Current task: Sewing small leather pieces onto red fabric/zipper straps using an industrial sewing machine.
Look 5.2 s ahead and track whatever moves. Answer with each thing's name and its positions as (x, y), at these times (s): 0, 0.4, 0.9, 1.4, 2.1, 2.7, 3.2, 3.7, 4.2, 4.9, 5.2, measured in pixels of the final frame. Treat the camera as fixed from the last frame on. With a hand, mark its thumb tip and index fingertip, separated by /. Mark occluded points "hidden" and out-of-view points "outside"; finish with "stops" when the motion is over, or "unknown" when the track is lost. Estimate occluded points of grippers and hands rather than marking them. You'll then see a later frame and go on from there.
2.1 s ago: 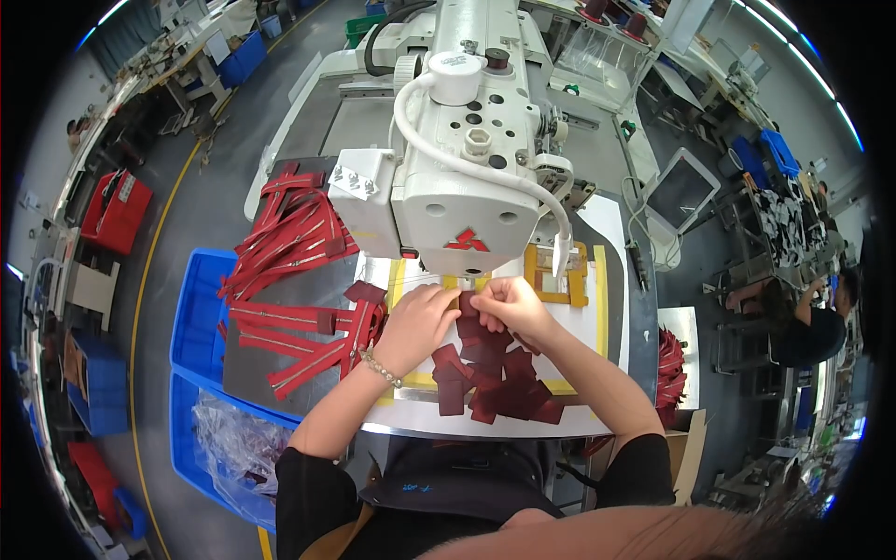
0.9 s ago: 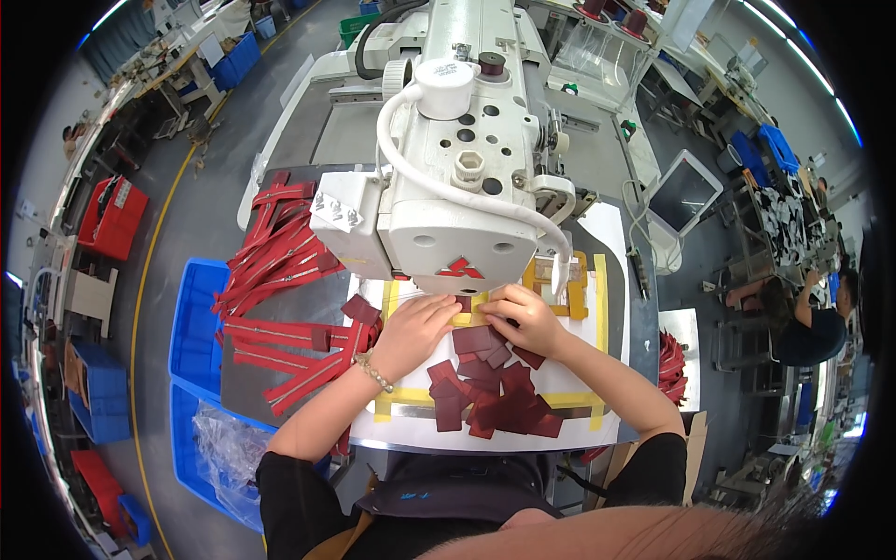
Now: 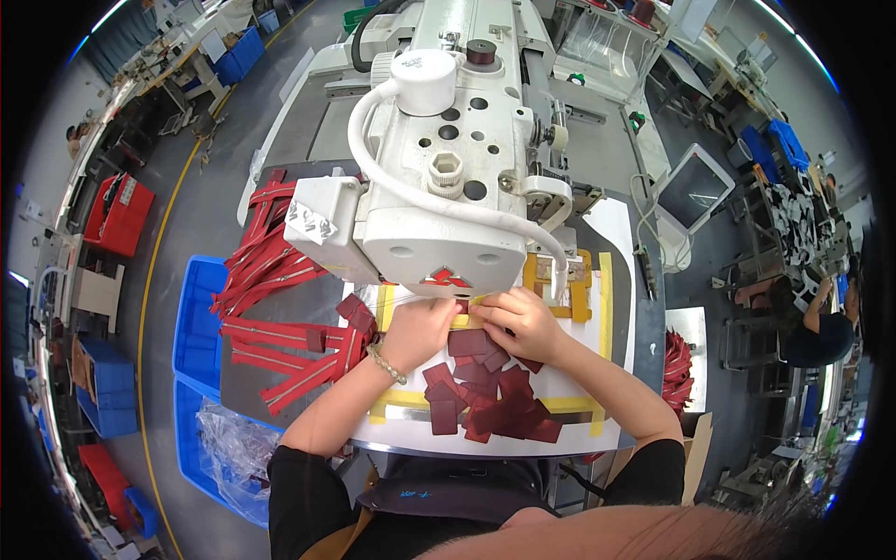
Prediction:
red zipper with leather tab: (353, 353) (353, 353) (353, 353) (353, 353) (349, 368) (346, 384) (382, 397) (427, 393) (421, 394) (424, 396) (369, 384)
red zipper with leather tab: (311, 377) (311, 377) (311, 377) (311, 377) (311, 377) (311, 377) (315, 372) (333, 362) (339, 360) stops
left hand: (459, 313)/(448, 313) (452, 304)/(441, 314) (452, 303)/(439, 315) (456, 305)/(444, 315) (417, 324)/(394, 339) (359, 334)/(349, 323) (405, 364)/(388, 370) (425, 368)/(422, 375) (426, 377)/(427, 374) (432, 383)/(431, 383) (372, 346)/(377, 348)
right hand: (489, 325)/(479, 314) (487, 329)/(474, 314) (484, 328)/(470, 307) (485, 327)/(470, 313) (485, 329)/(465, 314) (482, 328)/(469, 317) (476, 335)/(462, 325) (445, 349)/(447, 360) (458, 338)/(455, 361) (455, 338)/(452, 354) (461, 346)/(446, 333)

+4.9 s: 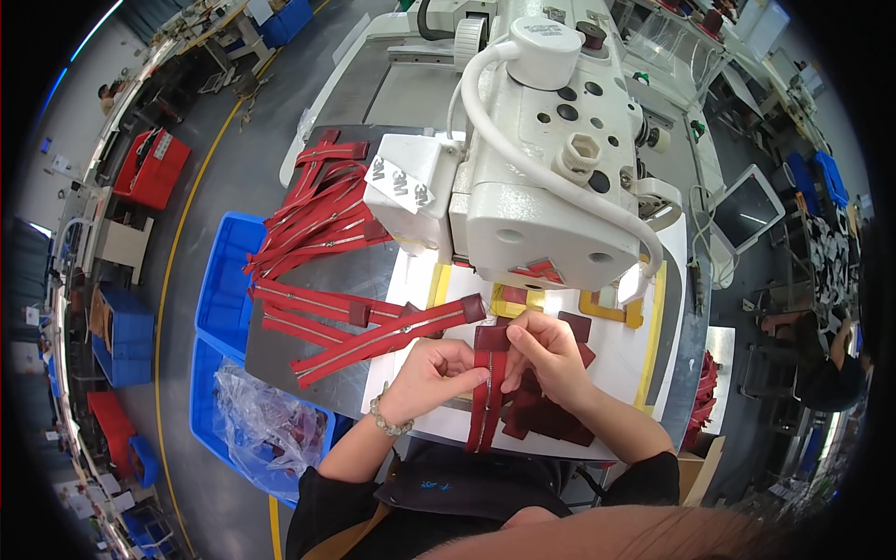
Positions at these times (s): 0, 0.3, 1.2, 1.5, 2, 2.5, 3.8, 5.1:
red zipper with leather tab: (487, 389) (431, 369) (396, 370) (355, 320) (344, 291) stops
red zipper with leather tab: (388, 340) (388, 340) (332, 333) (304, 300) (341, 285) (317, 308) hidden hidden
red zipper with leather tab: (311, 302) (311, 302) (311, 302) (284, 281) hidden hidden hidden hidden
red zipper with leather tab: (307, 329) (307, 329) (307, 329) (270, 304) hidden hidden hidden hidden
pile of red zippers with leather tabs: (319, 213) (319, 213) (319, 213) (323, 217) (334, 221) (249, 265) hidden hidden
left hand: (482, 371)/(479, 372) (421, 325)/(425, 328) (407, 326)/(398, 288) (394, 284)/(363, 217) (346, 255)/(331, 193) (246, 292)/(231, 281) (313, 316)/(324, 295) (425, 353)/(455, 351)
right hand: (513, 328)/(506, 344) (517, 337)/(501, 321) (548, 379)/(534, 369) (553, 383)/(540, 372) (562, 386)/(550, 377) (562, 387)/(549, 380) (725, 440)/(726, 436) (688, 418)/(697, 403)

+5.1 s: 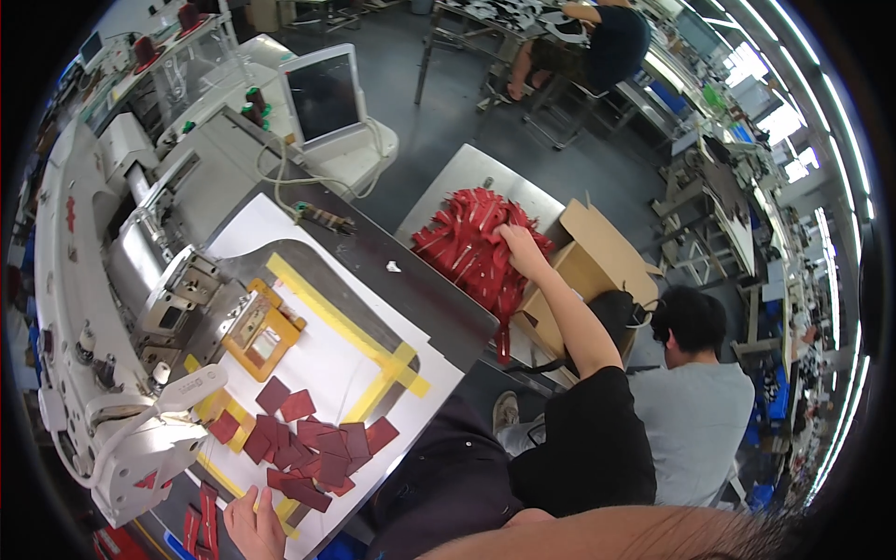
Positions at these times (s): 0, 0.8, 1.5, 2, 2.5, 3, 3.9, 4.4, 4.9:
bundle of red zippers: (490, 238) (672, 182) (325, 399) (300, 419) (304, 422) (279, 439) (268, 441) stops
plain red zipper: hidden hidden hidden hidden hidden (302, 381) (270, 370) (278, 372) (265, 361)
left hand: (263, 505)/(262, 491) (263, 506)/(261, 491) (310, 481)/(309, 469) (310, 456)/(289, 432) (301, 458)/(295, 448) (268, 459)/(262, 454) (283, 441)/(260, 427) (296, 439)/(260, 417) (280, 439)/(255, 418)
right hand: (510, 250)/(497, 235) (708, 156)/(701, 149) (320, 412)/(304, 408) (324, 402)/(296, 386) (345, 380)/(317, 378) (315, 382)/(309, 370) (280, 331)/(280, 328) (293, 335)/(285, 326) (244, 390)/(229, 369)

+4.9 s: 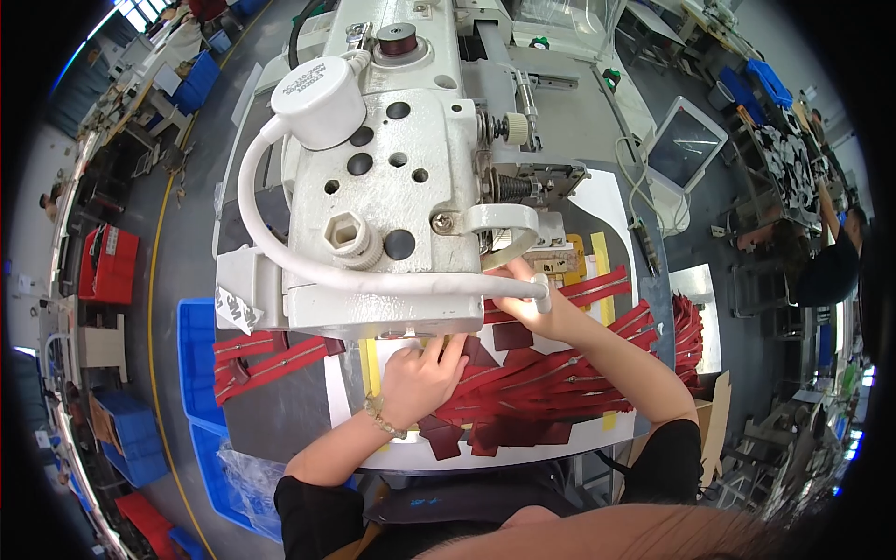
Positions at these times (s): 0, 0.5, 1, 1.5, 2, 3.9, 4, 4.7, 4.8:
plain red zipper: (539, 302) (568, 295) (580, 291) (584, 291) (587, 289) (601, 292) (601, 292) (594, 291) (593, 290)
left hand: (461, 363)/(461, 328) (460, 389)/(460, 365) (472, 401)/(468, 369) (470, 409)/(473, 381) (475, 406)/(477, 362) unknown
right hand: (492, 304)/(489, 272) (505, 335)/(485, 324) (512, 339)/(495, 326) (510, 353)/(486, 338) (511, 350)/(490, 331) (507, 355)/(486, 338) stops

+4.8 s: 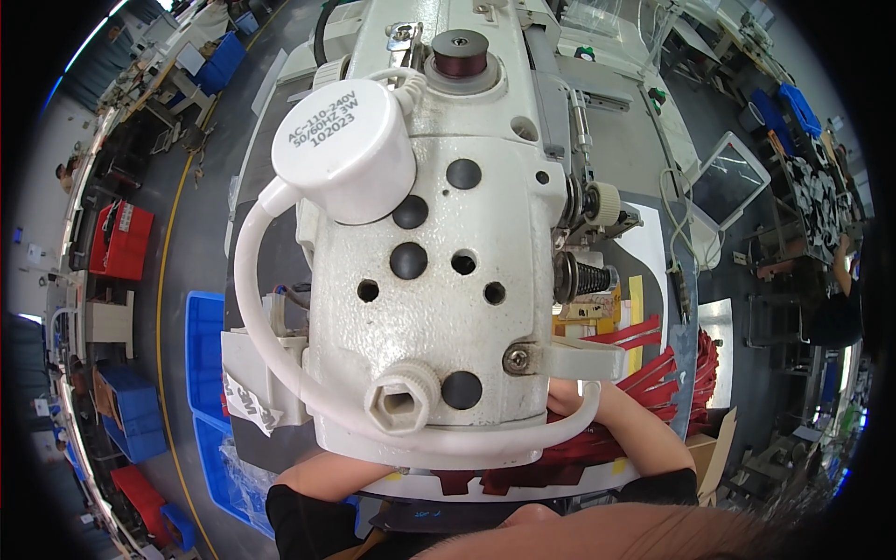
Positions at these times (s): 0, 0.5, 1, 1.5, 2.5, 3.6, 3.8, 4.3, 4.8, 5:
plain red zipper: (623, 335) (637, 336) (620, 349) (627, 354) (618, 350) (610, 357) (610, 362) (610, 361) (603, 367) (589, 370)
right hand: (525, 389)/(510, 372) (529, 387)/(514, 376) (524, 394)/(506, 375) (515, 388)/(522, 383) (520, 388)/(505, 375) (502, 384)/(498, 371) (491, 386)/(491, 370) stops

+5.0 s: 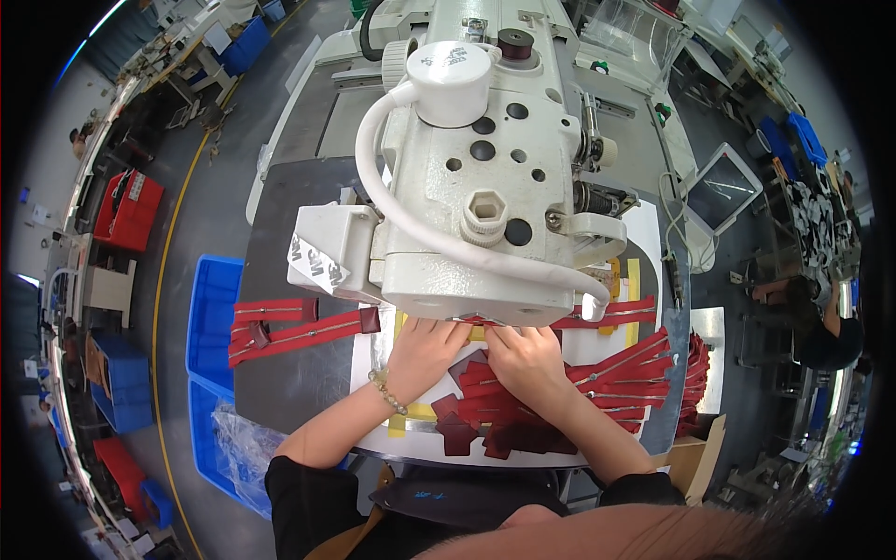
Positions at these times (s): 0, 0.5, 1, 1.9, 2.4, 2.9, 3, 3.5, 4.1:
plain red zipper: (595, 315) (592, 320) (601, 314) (609, 309) (620, 314) stops
left hand: (462, 342)/(464, 324) (461, 339)/(475, 317) (457, 337)/(471, 315) (455, 336)/(465, 317) (452, 335)/(465, 310) (455, 321)/(452, 289) (443, 307)/(446, 273) (444, 317)/(454, 275) (486, 472)/(527, 474)
right hand: (497, 347)/(496, 334) (496, 346)/(494, 321) (497, 345)/(498, 335) (493, 348)/(494, 331) (502, 351)/(497, 331) (510, 332)/(503, 320) (509, 329)/(502, 318) (502, 324)/(505, 316) (503, 348)/(508, 343)

